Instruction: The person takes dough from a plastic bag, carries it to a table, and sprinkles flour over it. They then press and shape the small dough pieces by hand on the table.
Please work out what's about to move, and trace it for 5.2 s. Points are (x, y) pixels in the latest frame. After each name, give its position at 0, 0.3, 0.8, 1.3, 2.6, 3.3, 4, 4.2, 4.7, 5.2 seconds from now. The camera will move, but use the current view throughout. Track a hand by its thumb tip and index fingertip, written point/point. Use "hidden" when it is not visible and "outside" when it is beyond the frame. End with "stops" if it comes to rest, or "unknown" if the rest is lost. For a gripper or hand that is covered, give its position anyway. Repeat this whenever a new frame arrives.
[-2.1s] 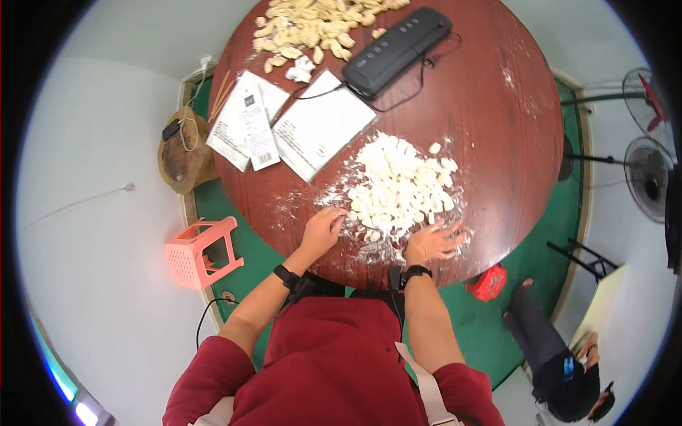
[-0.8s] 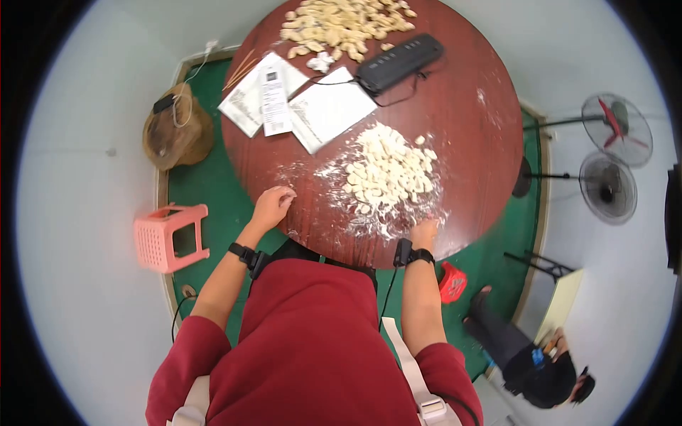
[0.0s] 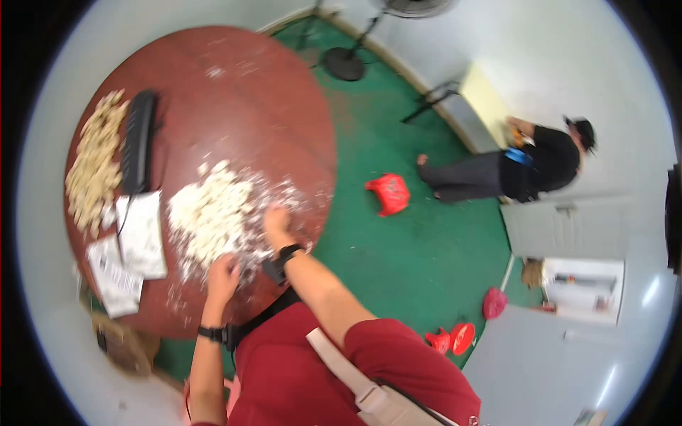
white dough piece: hidden hidden (264, 224) (246, 238) (222, 219) (219, 224) (219, 220) (220, 215) (220, 221) (223, 219)
left hand: (236, 266)/(236, 258) (239, 262)/(240, 256) (198, 289)/(196, 283) (210, 295)/(208, 289) (213, 214)/(219, 221) (209, 223)/(213, 228) (209, 226)/(211, 231) (211, 226)/(212, 233) (219, 222)/(214, 228) (221, 226)/(215, 233)
right hand: (272, 202)/(271, 207) (268, 194)/(268, 199) (266, 226)/(266, 216) (245, 240)/(250, 234) (218, 209)/(223, 216) (216, 217)/(218, 216) (222, 231)/(220, 229) (220, 223)/(218, 222) (220, 216)/(221, 218) (221, 210)/(221, 219)

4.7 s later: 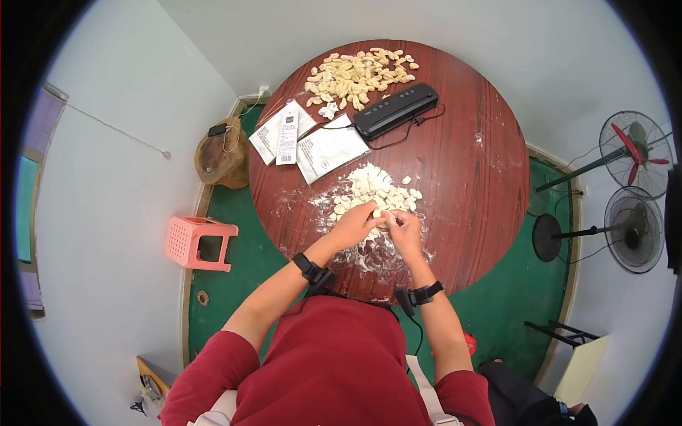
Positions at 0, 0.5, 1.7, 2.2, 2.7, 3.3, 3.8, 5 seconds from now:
white dough piece: (380, 217) (384, 220) (386, 217) (386, 215) (382, 214) (384, 211) (388, 205) (377, 253)
left hand: (381, 218)/(373, 215) (379, 220)/(371, 217) (383, 208)/(380, 213) (383, 208)/(378, 209) (381, 205)/(378, 205) (385, 201)/(383, 196) (384, 211)/(378, 205) (352, 242)/(347, 242)
right hand: (385, 215)/(382, 217) (390, 214)/(383, 217) (393, 212)/(390, 212) (388, 213)/(389, 210) (382, 212)/(384, 213) (387, 209)/(384, 210) (393, 206)/(386, 205) (402, 236)/(407, 235)

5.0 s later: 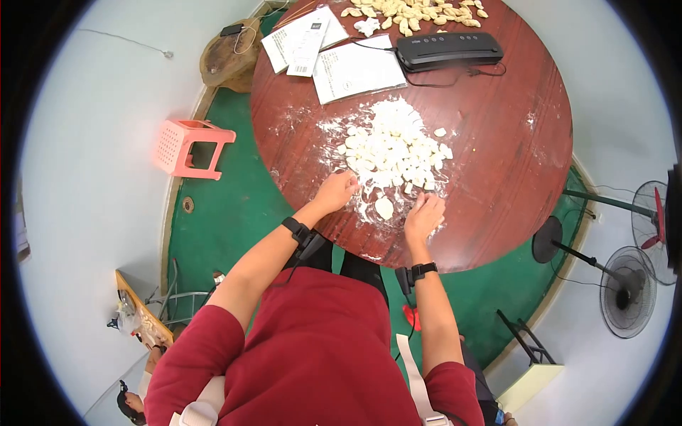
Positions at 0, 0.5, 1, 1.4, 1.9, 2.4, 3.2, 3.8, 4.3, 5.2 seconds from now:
white dough piece: (384, 208) (383, 205) (383, 203) (404, 209) stops
white dough piece: hidden (352, 176) (354, 187) (363, 203) hidden hidden (365, 202) (359, 208) (365, 195) (365, 195)
left hand: (357, 187)/(352, 186) (348, 183)/(355, 170) (351, 193)/(354, 180) (358, 205)/(365, 195) (346, 187)/(353, 176) (320, 130)/(320, 124) stops
right hand: (418, 196)/(424, 197) (395, 188)/(406, 184) (389, 205)/(396, 210) (421, 220)/(423, 223) (390, 190)/(411, 193) (387, 186)/(411, 192) (398, 202)/(411, 211) (363, 207)/(370, 209) (364, 201)/(372, 200) (399, 194)/(411, 197)

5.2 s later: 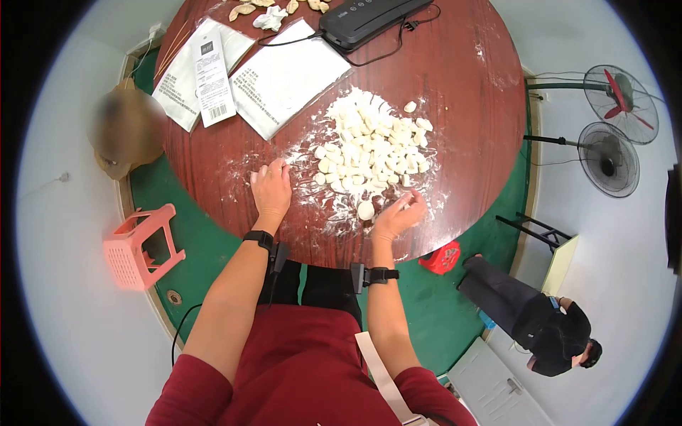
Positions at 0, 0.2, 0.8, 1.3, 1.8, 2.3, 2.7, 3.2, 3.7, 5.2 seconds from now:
white dough piece: (411, 202) (411, 201) (438, 159) stops
white dough piece: hidden hidden (424, 167) (422, 173) (396, 207) hidden hidden hidden (404, 208) hidden
right hand: (404, 195)/(416, 191) (413, 199)/(423, 203) (446, 156)/(449, 156) (420, 174)/(427, 169) (419, 198)/(421, 195) (424, 183)/(438, 184) (425, 182)/(443, 184) (429, 182)/(441, 185) (441, 193)/(424, 193) (444, 171)/(460, 168)

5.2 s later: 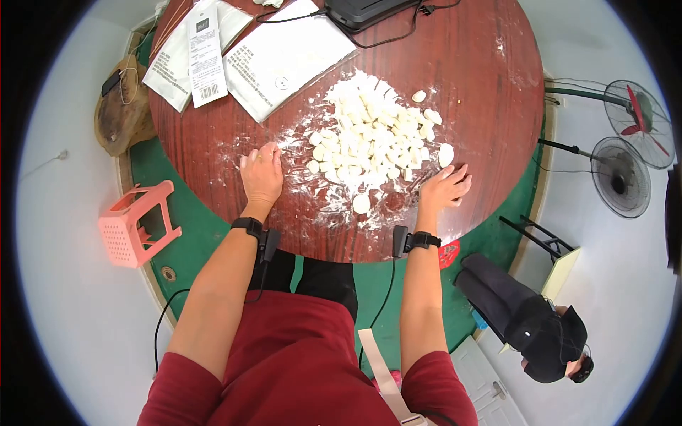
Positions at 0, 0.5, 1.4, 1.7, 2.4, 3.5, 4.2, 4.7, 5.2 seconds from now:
white dough piece: (408, 175) (408, 175) (408, 175) hidden hidden (404, 209) (408, 212) stops
right hand: (450, 169)/(467, 167) (460, 177)/(464, 174) (414, 196)/(427, 188) (412, 177)/(436, 169) (408, 173)/(436, 165) (444, 185)/(430, 184) (441, 187)/(461, 189) (453, 199)/(460, 196) (419, 211)/(420, 216)

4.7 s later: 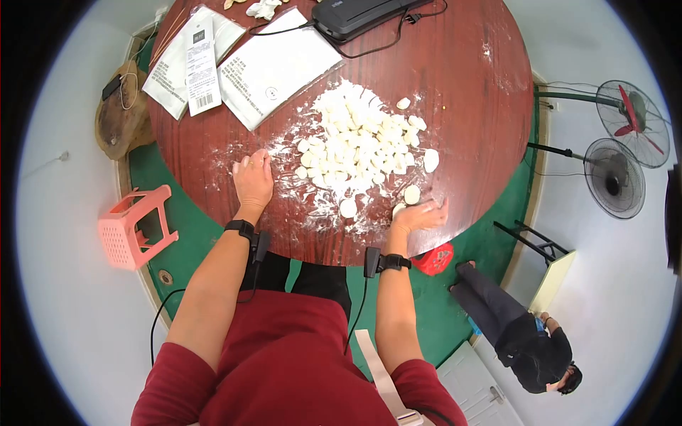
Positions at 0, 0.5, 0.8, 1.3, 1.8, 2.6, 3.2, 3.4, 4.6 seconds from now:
white dough piece: (399, 210) (399, 210) (387, 212) (408, 194) stops
white dough piece: hidden hidden hidden hidden (382, 194) (376, 213) (375, 209) (375, 209) hidden
right hand: (437, 203)/(445, 200) (405, 216)/(407, 220) (392, 211)/(401, 208) (383, 190)/(391, 188) (381, 195)/(391, 194) (375, 215)/(380, 209) (372, 213)/(381, 205) (376, 211)/(384, 203) (388, 174)/(415, 163)

